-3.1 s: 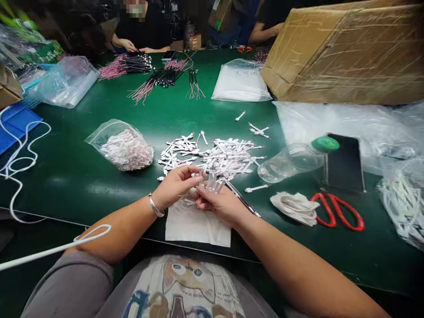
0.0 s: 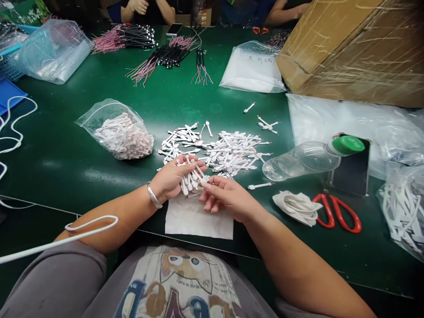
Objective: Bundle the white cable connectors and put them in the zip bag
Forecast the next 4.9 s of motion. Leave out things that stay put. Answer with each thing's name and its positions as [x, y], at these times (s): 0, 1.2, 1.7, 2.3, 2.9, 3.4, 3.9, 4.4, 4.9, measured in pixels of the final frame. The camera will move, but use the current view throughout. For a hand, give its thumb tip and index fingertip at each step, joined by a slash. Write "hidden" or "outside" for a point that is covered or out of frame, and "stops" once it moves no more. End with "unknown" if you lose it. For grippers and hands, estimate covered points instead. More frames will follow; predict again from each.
bundle of white cable connectors: [192, 179] [196, 182] [193, 178] [193, 178] [193, 176] [195, 174] [198, 174] [197, 175] [201, 180]
left hand: [198, 164]/[195, 159] [201, 165]/[203, 163] [195, 160]/[196, 158] [196, 160]/[198, 157] [195, 160]/[198, 154] [197, 161]/[201, 155] [197, 161]/[202, 155] [197, 160]/[203, 153] [201, 163]/[207, 156]
right hand: [201, 184]/[203, 189] [200, 180]/[206, 187] [197, 186]/[199, 190] [202, 180]/[202, 190] [199, 183]/[198, 190] [195, 187]/[196, 191] [194, 189]/[195, 188] [194, 189]/[195, 192] [188, 197]/[186, 201]

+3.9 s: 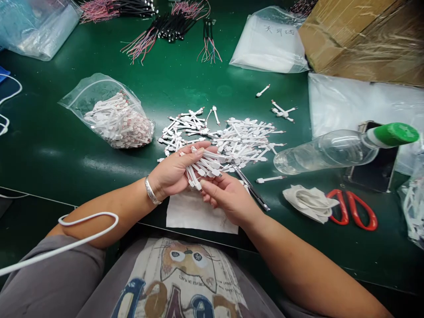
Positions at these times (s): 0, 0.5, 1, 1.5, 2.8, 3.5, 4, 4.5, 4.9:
bundle of white cable connectors: [204, 166] [203, 167] [207, 174] [205, 172] [208, 164] [213, 173] stops
left hand: [204, 152]/[210, 144] [204, 151]/[210, 142] [209, 154]/[216, 146] [206, 152]/[212, 146] [228, 236]/[255, 182] [221, 176]/[206, 195] [215, 164]/[209, 185] [215, 165]/[210, 179] [218, 170]/[206, 187]
right hand: [199, 183]/[200, 181] [199, 183]/[199, 186] [192, 192]/[190, 196] [189, 198]/[193, 208] [206, 193]/[197, 189] [207, 189]/[196, 193] [207, 179]/[199, 182] [209, 177]/[200, 179] [206, 182]/[198, 189]

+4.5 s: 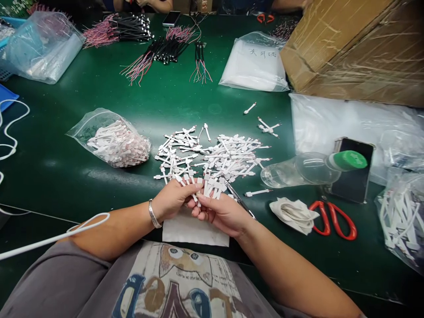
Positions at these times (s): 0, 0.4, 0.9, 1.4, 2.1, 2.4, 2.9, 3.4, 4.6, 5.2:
bundle of white cable connectors: [202, 187] [201, 188] [201, 187] [200, 191] [198, 191] [199, 192] [198, 192] [197, 192] [197, 195] [196, 191]
left hand: [204, 184]/[200, 196] [207, 189]/[196, 203] [204, 185]/[196, 200] [207, 192]/[196, 208] [208, 194]/[198, 210] [210, 198]/[200, 211] [209, 195]/[191, 210] [208, 196]/[194, 211] [208, 192]/[215, 188] [206, 194]/[207, 175]
right hand: [198, 195]/[191, 197] [195, 200]/[189, 206] [196, 198]/[190, 203] [195, 205]/[188, 211] [193, 208]/[187, 212] [192, 208]/[186, 214] [196, 206]/[187, 212] [195, 207]/[186, 212] [200, 220]/[190, 211] [195, 200]/[188, 181]

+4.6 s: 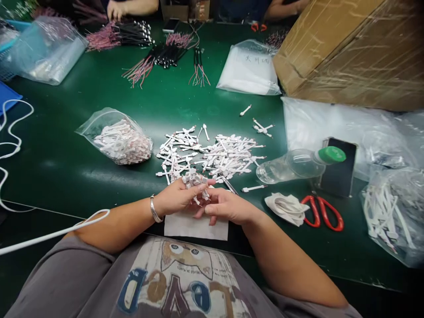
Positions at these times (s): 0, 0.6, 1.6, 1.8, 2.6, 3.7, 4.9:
bundle of white cable connectors: [198, 188] [197, 184] [204, 190] [196, 206] hidden hidden hidden
left hand: [208, 185]/[214, 182] [206, 186]/[207, 169] [192, 206]/[209, 195] [191, 205]/[187, 199] [121, 135]/[122, 122] [176, 225]/[169, 224] [206, 226]/[209, 225]
right hand: [201, 210]/[192, 203] [196, 193]/[190, 175] [190, 209]/[199, 219] [193, 218]/[191, 221] [193, 208]/[183, 194] [188, 236]/[206, 173] [193, 209]/[187, 194]

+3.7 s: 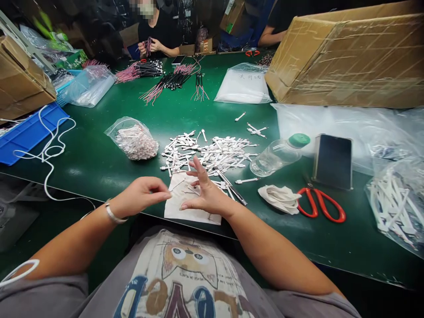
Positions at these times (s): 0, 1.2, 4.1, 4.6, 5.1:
left hand: [171, 196]/[167, 200] [196, 200]/[199, 202] [145, 233]/[140, 223] [156, 219]/[154, 220] [177, 148]/[176, 142]
right hand: [182, 211]/[196, 158] [189, 193]/[184, 179] unknown

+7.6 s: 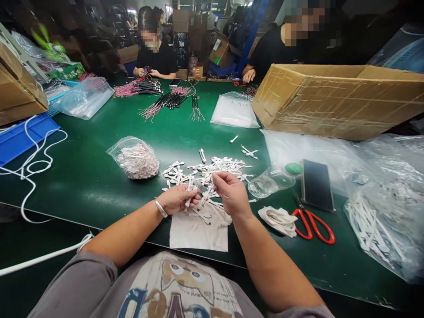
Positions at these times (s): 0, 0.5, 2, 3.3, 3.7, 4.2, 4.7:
bundle of white cable connectors: [193, 190] [191, 197] [191, 192] [185, 185] [190, 192] [185, 191] [155, 189]
left hand: [201, 191]/[200, 193] [200, 196]/[198, 200] [197, 188]/[198, 193] [194, 185]/[197, 189] [198, 188]/[198, 194] [191, 179]/[191, 185] [163, 187]/[163, 189]
right hand: [212, 176]/[211, 176] [196, 188]/[196, 190] [198, 187]/[196, 185] [183, 207]/[176, 206] [199, 183]/[198, 181] [187, 200]/[185, 199] [191, 193]/[193, 198]

